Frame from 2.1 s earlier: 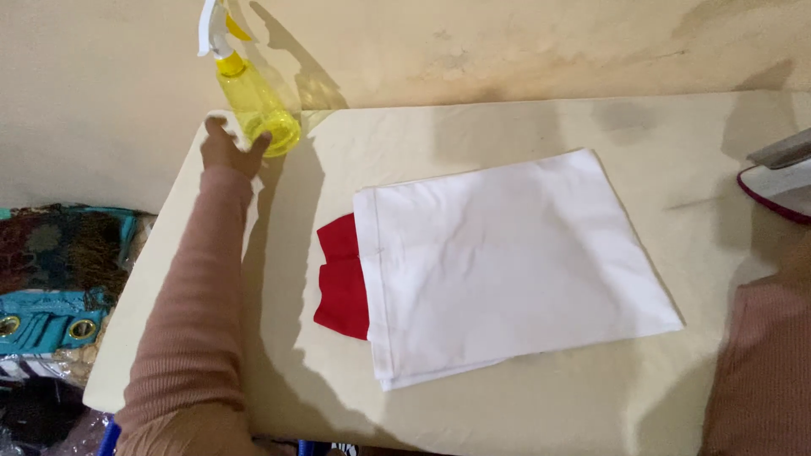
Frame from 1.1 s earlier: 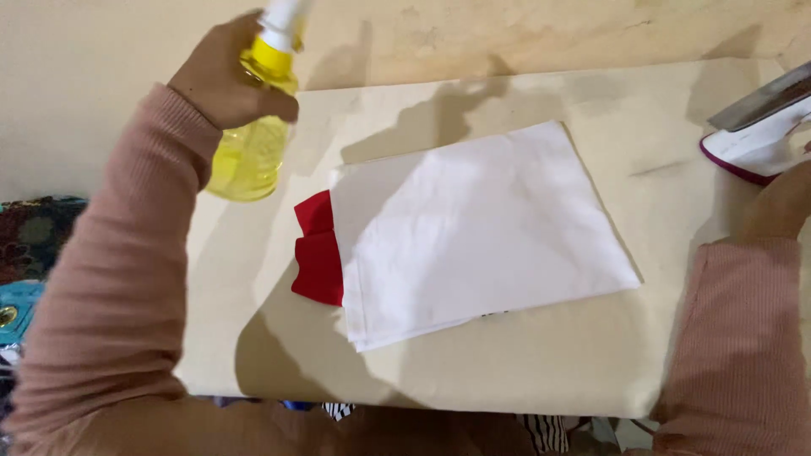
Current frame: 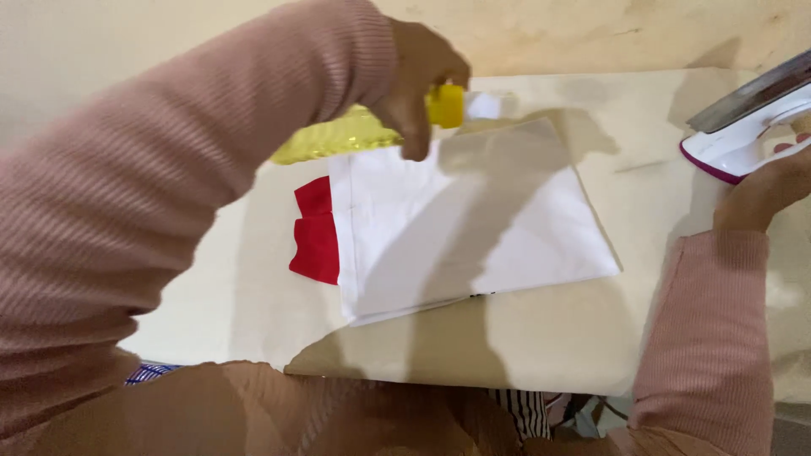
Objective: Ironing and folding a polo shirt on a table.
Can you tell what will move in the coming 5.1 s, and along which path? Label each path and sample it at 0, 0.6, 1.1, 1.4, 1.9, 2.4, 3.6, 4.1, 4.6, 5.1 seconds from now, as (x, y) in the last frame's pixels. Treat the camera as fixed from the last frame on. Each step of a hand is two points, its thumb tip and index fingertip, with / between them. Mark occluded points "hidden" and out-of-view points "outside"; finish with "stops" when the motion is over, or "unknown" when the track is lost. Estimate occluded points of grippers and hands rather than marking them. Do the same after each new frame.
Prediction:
yellow spray bottle: (361, 129) (429, 229) (282, 198) (244, 94) (237, 101) (226, 86) (241, 82) stops
white and purple iron: (754, 127) (754, 127) (754, 127) (754, 127) (754, 127) (760, 125) (584, 141) (595, 191) (582, 173) (618, 301)
left hand: (403, 162)/(447, 108) (392, 260)/(450, 230) (309, 211)/(353, 151) (280, 103)/(258, 31) (245, 76)/(186, 26) (266, 113)/(179, 81) (389, 260)/(376, 173) (390, 263)/(372, 170) (387, 258)/(367, 165) (379, 253)/(370, 164)
right hand: outside/(792, 144) outside/(790, 134) outside/(794, 142) outside/(804, 147) outside/(799, 160) outside/(798, 140) (581, 86)/(637, 111) (600, 148)/(655, 172) (583, 144)/(620, 141) (622, 321)/(654, 295)

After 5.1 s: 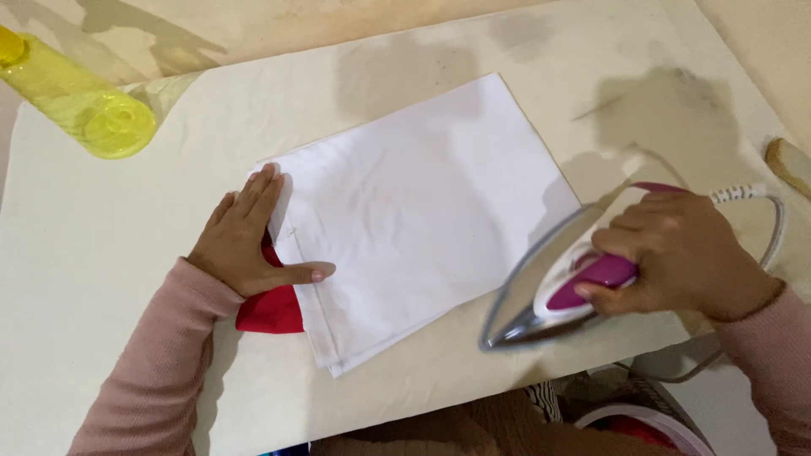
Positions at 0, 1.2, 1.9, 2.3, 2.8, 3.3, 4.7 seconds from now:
white and purple iron: (573, 272) (423, 192) (355, 159) (336, 157) (366, 145) (531, 98) (386, 333)
left hand: (317, 278)/(275, 177) (312, 271)/(245, 171) (316, 266)/(220, 189) (317, 268)/(216, 193) (314, 279)/(249, 164) (314, 270)/(272, 171) (306, 244)/(272, 178)
right hand: (577, 285)/(598, 250) (407, 156)/(446, 142) (319, 114)/(375, 127) (292, 109)/(351, 122) (326, 87)/(390, 111) (532, 28)/(579, 48) (366, 344)/(414, 304)

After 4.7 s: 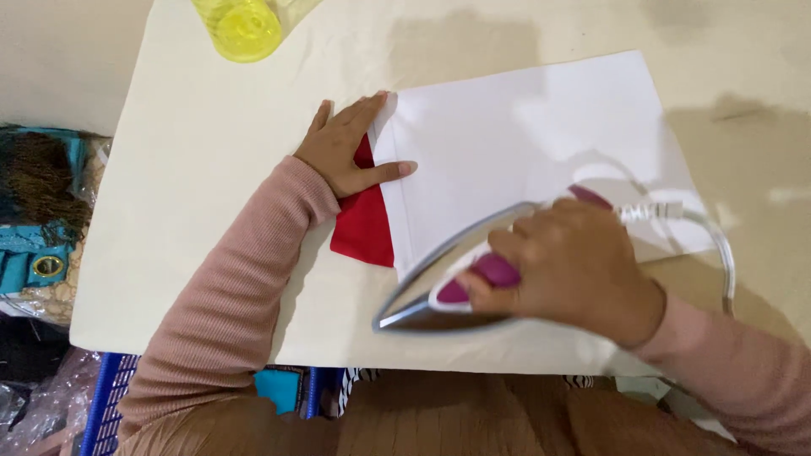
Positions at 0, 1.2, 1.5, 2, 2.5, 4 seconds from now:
white and purple iron: (475, 276) (490, 249) (624, 216) (610, 276) (654, 133) (613, 123)
left hand: (408, 171)/(386, 97) (400, 208)/(383, 91) (402, 207)/(385, 90) (419, 250)/(424, 125) (418, 257)/(425, 123) (414, 260)/(416, 126)
right hand: (463, 278)/(514, 254) (470, 240)/(528, 215) (627, 192)/(673, 194) (607, 285)/(636, 255) (690, 79)/(727, 96) (619, 54)/(671, 88)

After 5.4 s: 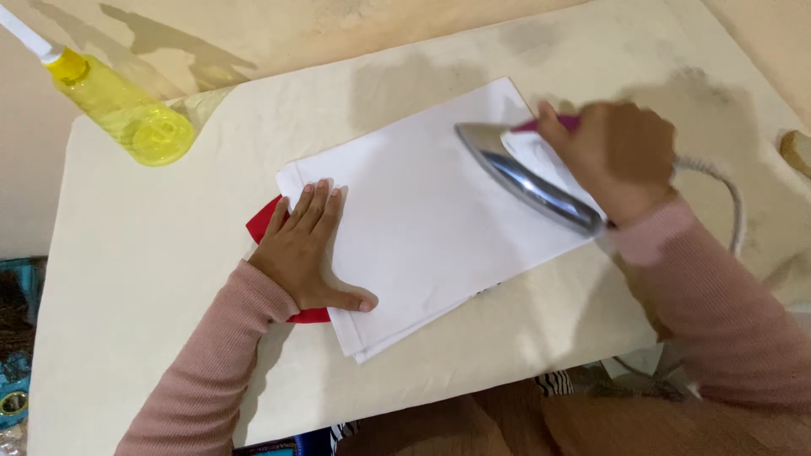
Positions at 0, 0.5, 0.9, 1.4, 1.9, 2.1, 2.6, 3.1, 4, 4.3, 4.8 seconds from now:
white and purple iron: (545, 171) (561, 140) (628, 42) (712, 25) (664, 42) stops
white polo shirt with red collar: (428, 218) (428, 218) (428, 218) (428, 218) (428, 218) (428, 218) (442, 210) (423, 96) (419, 207) (413, 227) (412, 221)
left hand: (367, 309)/(339, 190) (353, 260)/(318, 181) (353, 265)/(318, 183) (351, 262)/(321, 184) (340, 235)/(357, 203) (320, 210)/(364, 205) (308, 197)/(359, 220) (299, 118)/(388, 140) (314, 124)/(304, 110) (301, 148)/(285, 124) (342, 92)/(349, 78)
right hand: (540, 107)/(588, 141) (567, 71)/(622, 107) outside/(687, 7) outside/(753, 23) (735, 27)/(720, 29) (532, 112)/(566, 129) (535, 134)/(539, 123) (478, 30)/outside (398, 319)/(395, 316) (418, 375)/(416, 359) (363, 93)/(362, 71)

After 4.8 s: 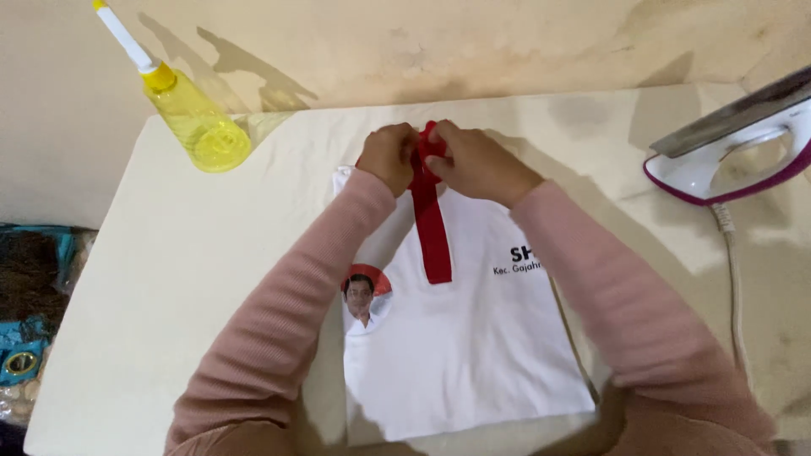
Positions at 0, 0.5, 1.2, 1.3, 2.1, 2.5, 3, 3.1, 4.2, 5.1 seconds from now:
white polo shirt with red collar: (450, 291) (445, 295) (440, 303) (440, 304) (435, 298) (435, 298) (435, 298) (436, 299) (447, 297) (443, 293)
left hand: (408, 155)/(417, 144) (388, 166)/(400, 150) (369, 212)/(337, 189) (369, 211)/(328, 170) (335, 170)/(342, 161) (337, 171)/(344, 183) (344, 173)/(342, 183) (345, 173)/(346, 177) (461, 145)/(458, 150) (459, 138)/(444, 134)
right hand: (433, 167)/(435, 145) (477, 176)/(466, 148) (466, 198)/(482, 171) (464, 200)/(466, 140) (441, 141)/(450, 147) (451, 126)/(458, 158) (452, 134)/(454, 153) (452, 136)/(451, 152) (486, 156)/(474, 140) (480, 156)/(471, 161)

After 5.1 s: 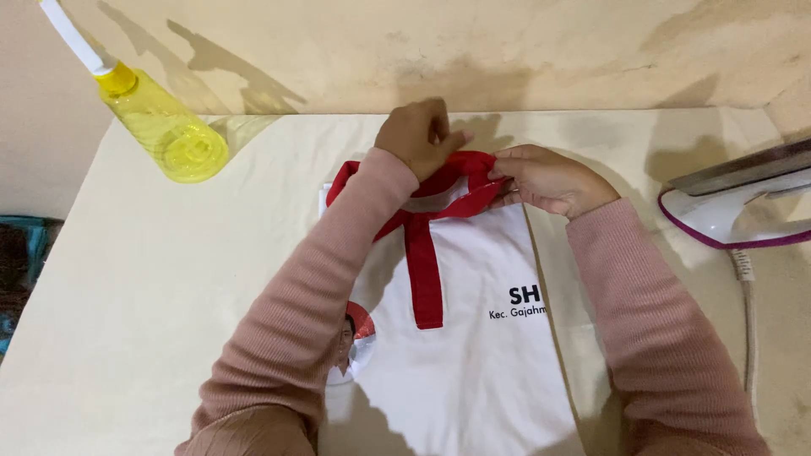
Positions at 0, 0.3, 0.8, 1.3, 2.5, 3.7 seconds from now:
left hand: (462, 147)/(445, 141) (477, 211)/(447, 207) (473, 218)/(448, 205) (449, 169)/(442, 160) (484, 231)/(440, 213) (428, 226)/(437, 222)
right hand: (485, 169)/(475, 173) (483, 153)/(473, 162) (476, 150)/(481, 146) (485, 147)/(478, 152) (485, 176)/(472, 152) (479, 176)/(475, 149)

